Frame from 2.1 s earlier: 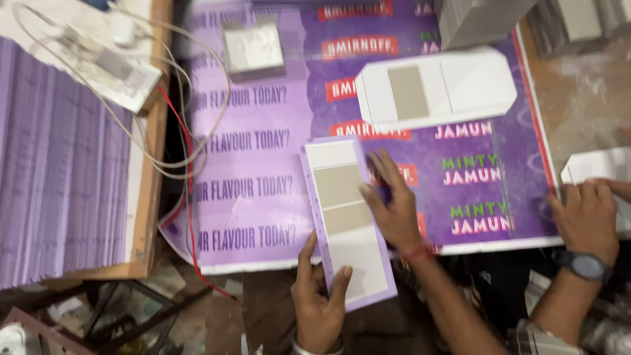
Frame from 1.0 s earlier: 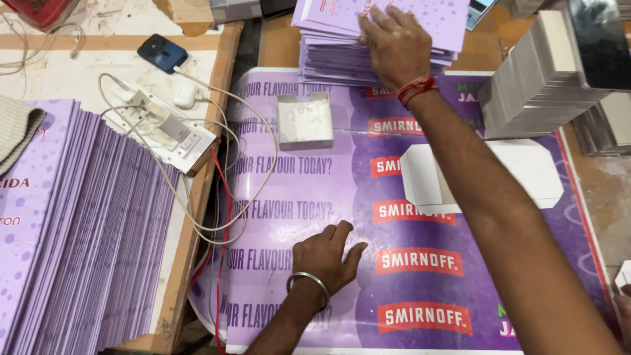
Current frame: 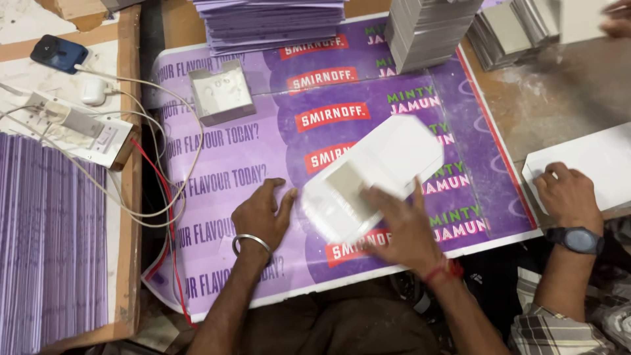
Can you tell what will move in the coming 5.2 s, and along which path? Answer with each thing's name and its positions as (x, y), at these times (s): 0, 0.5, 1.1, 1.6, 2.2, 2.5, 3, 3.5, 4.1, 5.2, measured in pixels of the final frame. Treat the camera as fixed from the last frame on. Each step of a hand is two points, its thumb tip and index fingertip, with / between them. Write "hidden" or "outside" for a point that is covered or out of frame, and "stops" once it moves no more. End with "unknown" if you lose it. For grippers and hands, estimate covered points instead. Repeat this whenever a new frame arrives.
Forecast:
purple-edged white cardboard cover: (375, 177) (347, 254) (321, 224) (324, 224) (326, 220) (318, 226) (315, 233) (332, 193) (311, 228) (307, 246)
left hand: (293, 194)/(281, 184) (305, 264)/(283, 228) (272, 230)/(270, 208) (277, 217)/(274, 213) (360, 228)/(304, 183) (337, 242)/(270, 209) (295, 285)/(273, 270) (298, 253)/(286, 228) (266, 226)/(273, 208) (298, 267)/(258, 247)
right hand: (355, 244)/(363, 190) (350, 303)/(340, 281) (334, 220)/(317, 180) (332, 209)/(322, 177) (335, 206)/(330, 186) (331, 210)/(331, 191) (306, 233)/(294, 191) (359, 201)/(362, 179) (335, 222)/(324, 194) (335, 220)/(330, 209)

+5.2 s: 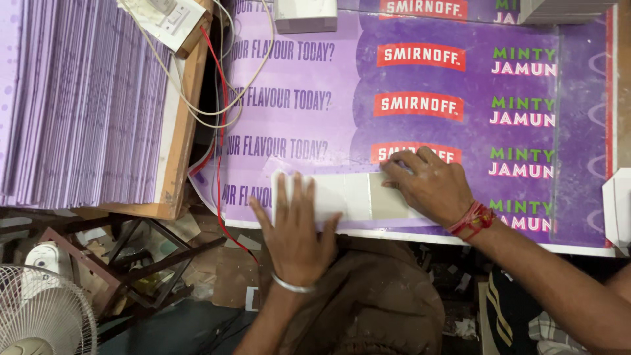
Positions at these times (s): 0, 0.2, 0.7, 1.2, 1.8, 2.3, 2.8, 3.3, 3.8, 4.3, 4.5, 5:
purple-edged white cardboard cover: (353, 197) (359, 192) (355, 192) (358, 191) (353, 194) (340, 222) (339, 223) (341, 221) (379, 154) (379, 199) (381, 194) (379, 191)
left hand: (340, 216)/(307, 184) (360, 229)/(335, 192) (333, 150)/(317, 96) (340, 145)/(330, 72) (347, 141)/(316, 86) (332, 173)/(330, 137) (374, 177)/(359, 132) (321, 257)/(292, 230) (362, 192)/(349, 140) (367, 206)/(353, 175) (359, 186)/(344, 179) (363, 156)/(345, 157)
right hand: (390, 180)/(387, 167) (389, 199)/(397, 182) (386, 150)/(397, 124) (388, 152)/(401, 119) (383, 150)/(405, 108) (372, 169)/(377, 146) (376, 154)/(371, 154) (371, 159)/(375, 137) (416, 210)/(418, 195) (407, 201)/(409, 188) (381, 180)/(399, 136) (378, 179)/(392, 142)

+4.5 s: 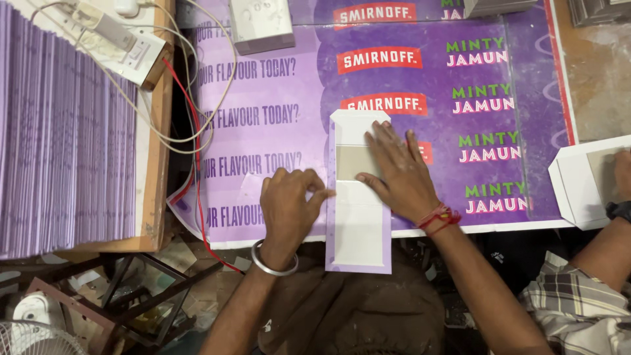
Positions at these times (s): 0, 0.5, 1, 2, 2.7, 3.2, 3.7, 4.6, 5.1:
purple-edged white cardboard cover: (359, 191) (358, 189) (355, 207) (354, 205) (365, 222) (372, 232) (374, 230) (435, 112) outside
left hand: (336, 186)/(321, 182) (338, 157)/(322, 161) (327, 156)/(314, 119) (324, 157)/(297, 108) (332, 172)/(323, 149) (328, 184)/(323, 169) (330, 198)/(301, 170) (337, 167)/(324, 139) (338, 157)/(326, 143)
right hand: (359, 178)/(369, 134) (356, 178)/(364, 140) (354, 181)/(355, 146) (362, 151)/(370, 131) (353, 163)/(368, 121) (352, 170)/(358, 157) (352, 165)/(362, 159) (461, 113)/(455, 101) outside

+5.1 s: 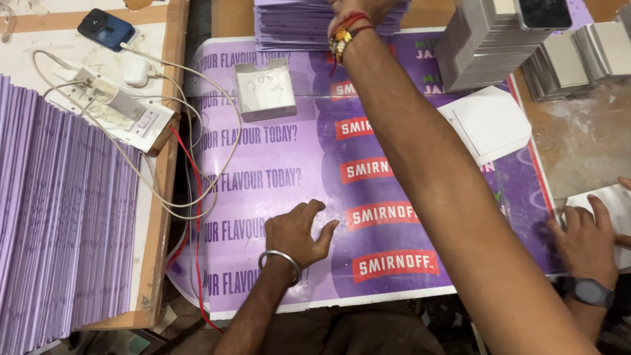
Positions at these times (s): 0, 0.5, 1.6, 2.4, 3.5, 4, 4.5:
purple-edged white cardboard cover: (478, 126) (478, 126) (380, 311) (339, 265) (337, 263) (340, 267) (339, 284)
left hand: (333, 224)/(320, 209) (340, 220)/(326, 209) (327, 289)/(314, 254) (289, 242)/(289, 236) (316, 249)/(304, 227) (376, 272)/(339, 227) (385, 277)/(332, 232)
right hand: outside outside (354, 349)/(350, 328) (370, 247)/(367, 224) (377, 239)/(364, 226) (376, 245)/(363, 231) (372, 249)/(361, 235)

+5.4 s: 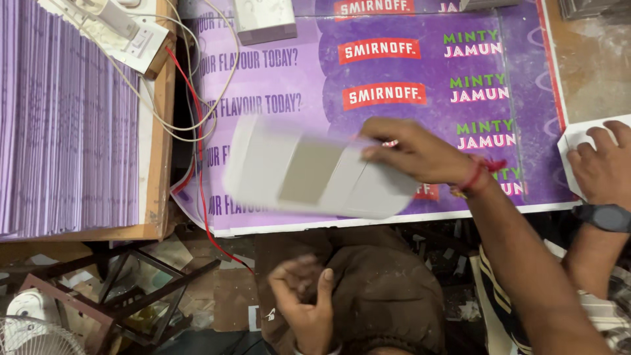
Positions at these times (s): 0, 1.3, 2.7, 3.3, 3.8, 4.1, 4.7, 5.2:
purple-edged white cardboard cover: (323, 170) (350, 180) (359, 180) (355, 174) (356, 182) (352, 179) stops
left hand: (333, 265)/(298, 253) (326, 186)/(310, 169) (315, 144)/(294, 98) (314, 141)/(291, 80) (331, 151)/(295, 124) (321, 146)/(305, 128) (318, 146)/(313, 123) (335, 148)/(304, 115)
right hand: (364, 161)/(358, 152) (378, 169)/(364, 146) (369, 124)/(369, 103) (365, 123)/(365, 102) (367, 130)/(372, 103) (358, 131)/(358, 96) (352, 127)/(353, 111) (349, 126)/(354, 112)

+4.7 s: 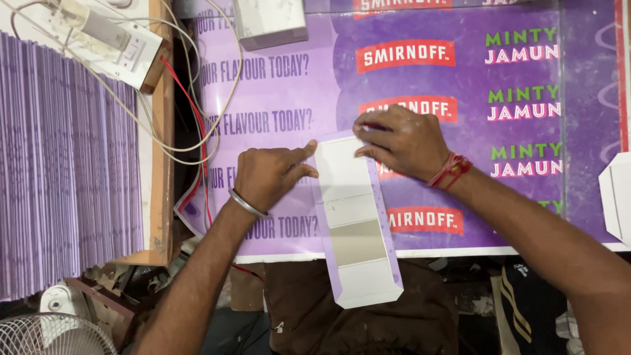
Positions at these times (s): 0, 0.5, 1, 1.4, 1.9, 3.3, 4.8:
purple-edged white cardboard cover: (356, 219) (353, 219) (350, 217) (368, 219) (357, 232) (376, 252) (375, 274)
left hand: (316, 173)/(312, 146) (337, 176)/(301, 136) (330, 290)/(308, 250) (354, 245)/(358, 203) (337, 182)/(309, 133) (335, 196)/(322, 176) (359, 293)/(348, 274)
right hand: (357, 153)/(359, 134) (354, 152)/(360, 136) (363, 152)/(375, 120) (401, 284)/(401, 272) (388, 187)/(400, 167) (363, 184)/(360, 168) (374, 226)/(366, 221)

